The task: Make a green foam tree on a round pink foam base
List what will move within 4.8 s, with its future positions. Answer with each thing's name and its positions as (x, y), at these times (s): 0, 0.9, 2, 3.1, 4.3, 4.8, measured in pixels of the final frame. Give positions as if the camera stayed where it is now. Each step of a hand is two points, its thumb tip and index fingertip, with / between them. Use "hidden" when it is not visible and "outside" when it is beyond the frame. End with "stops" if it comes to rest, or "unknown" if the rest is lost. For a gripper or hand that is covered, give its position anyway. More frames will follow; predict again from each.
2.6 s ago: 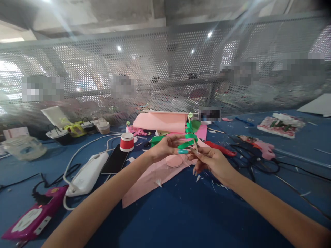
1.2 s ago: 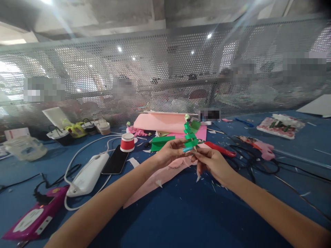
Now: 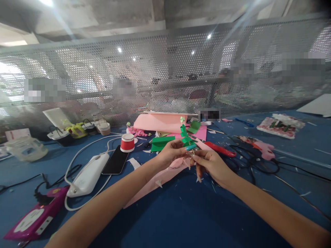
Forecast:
left hand: (191, 149)/(191, 143) (182, 145)/(186, 138) (189, 151)/(193, 140) (185, 151)/(192, 144) (181, 145)/(185, 140) (188, 150)/(192, 142)

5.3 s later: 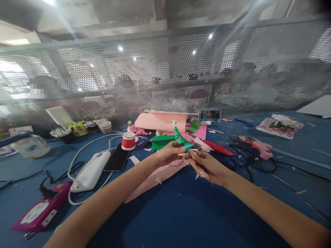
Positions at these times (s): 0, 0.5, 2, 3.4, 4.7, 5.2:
left hand: (187, 149)/(192, 147) (184, 148)/(188, 143) (188, 152)/(189, 146) (189, 152)/(189, 141) (188, 147)/(184, 138) (184, 147)/(185, 142)

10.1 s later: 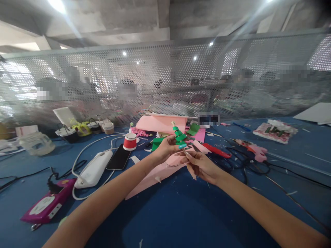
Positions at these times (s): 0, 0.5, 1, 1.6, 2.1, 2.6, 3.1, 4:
green foam spiral tree on a wooden stick: (178, 136) (177, 139) (181, 138) (181, 138) (185, 133) (176, 140) (173, 142) (175, 143)
left hand: (184, 148)/(185, 138) (178, 142)/(184, 135) (179, 141)/(184, 135) (184, 150)/(184, 141) (180, 141)/(182, 138) (176, 146)/(183, 133) (178, 144)/(180, 141) (179, 145)/(185, 133)
right hand: (186, 154)/(178, 153) (184, 155)/(176, 156) (185, 156)/(180, 154) (186, 155)/(182, 154) (189, 150)/(184, 150) (186, 156)/(180, 156) (183, 160)/(179, 162) (184, 159)/(180, 160)

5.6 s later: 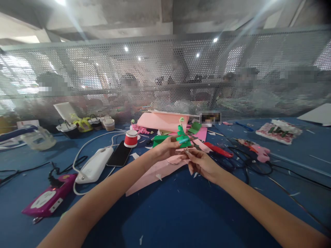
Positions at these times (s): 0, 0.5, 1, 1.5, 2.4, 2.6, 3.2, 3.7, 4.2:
green foam spiral tree on a wooden stick: (182, 137) (184, 136) (186, 134) (169, 127) (166, 130) (166, 131) (166, 133) (166, 132) (164, 135)
left hand: (184, 143)/(189, 137) (178, 146)/(186, 137) (188, 152)/(190, 145) (175, 139)/(169, 130) (172, 140)/(169, 136) (172, 139)/(168, 138) (165, 134)/(168, 129) (169, 137)/(170, 131) (167, 138)/(171, 125)
right hand: (187, 153)/(181, 152) (188, 153)/(182, 151) (186, 152)/(181, 147) (169, 142)/(168, 140) (167, 147)/(167, 145) (168, 146)/(167, 143) (168, 146)/(167, 143) (168, 146)/(167, 144) (166, 150)/(163, 146)

